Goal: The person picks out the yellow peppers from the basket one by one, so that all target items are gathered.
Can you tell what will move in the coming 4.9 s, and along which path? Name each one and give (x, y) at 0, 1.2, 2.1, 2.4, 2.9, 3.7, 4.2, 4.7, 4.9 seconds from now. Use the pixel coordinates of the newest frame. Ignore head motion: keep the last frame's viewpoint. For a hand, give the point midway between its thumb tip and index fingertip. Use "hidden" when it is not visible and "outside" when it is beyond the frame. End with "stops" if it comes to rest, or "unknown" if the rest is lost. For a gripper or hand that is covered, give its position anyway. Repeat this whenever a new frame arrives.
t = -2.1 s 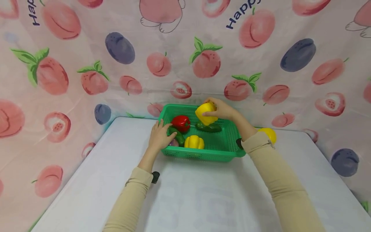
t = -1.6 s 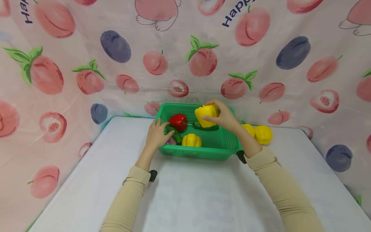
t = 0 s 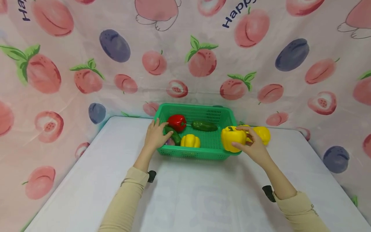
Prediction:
yellow bell pepper: (233, 139) (255, 148) (253, 151) (253, 151) (250, 151) stops
right hand: (234, 135) (257, 143) (254, 145) (252, 145) (249, 144) stops

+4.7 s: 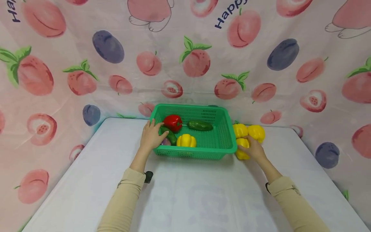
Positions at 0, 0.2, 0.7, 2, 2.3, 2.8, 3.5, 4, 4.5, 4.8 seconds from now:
right hand: (242, 142) (242, 141) (242, 139) (245, 131) (243, 127) (233, 123) (214, 121) (205, 124) (198, 128) (195, 129)

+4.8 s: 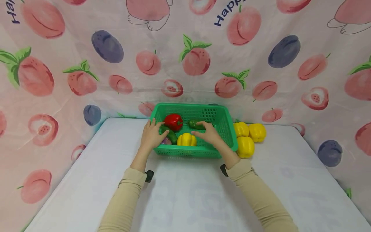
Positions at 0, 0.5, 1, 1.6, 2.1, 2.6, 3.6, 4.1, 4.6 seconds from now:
yellow bell pepper: (187, 141) (187, 141) (187, 141) (187, 141) (186, 140) (185, 137) (188, 129) (194, 129) (200, 138)
right hand: (195, 128) (188, 131) (185, 133) (183, 138) (185, 137) (184, 134) (189, 126) (195, 126) (201, 134)

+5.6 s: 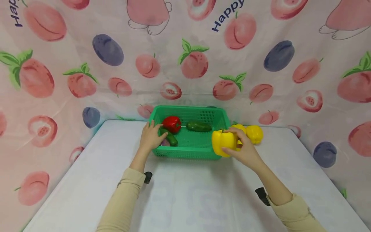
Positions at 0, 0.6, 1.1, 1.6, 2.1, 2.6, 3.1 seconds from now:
yellow bell pepper: (224, 143) (240, 146) (255, 147) (266, 149) (262, 151) (259, 150) hidden
right hand: (225, 139) (242, 141) (256, 142) (265, 145) (261, 146) (258, 145) unknown

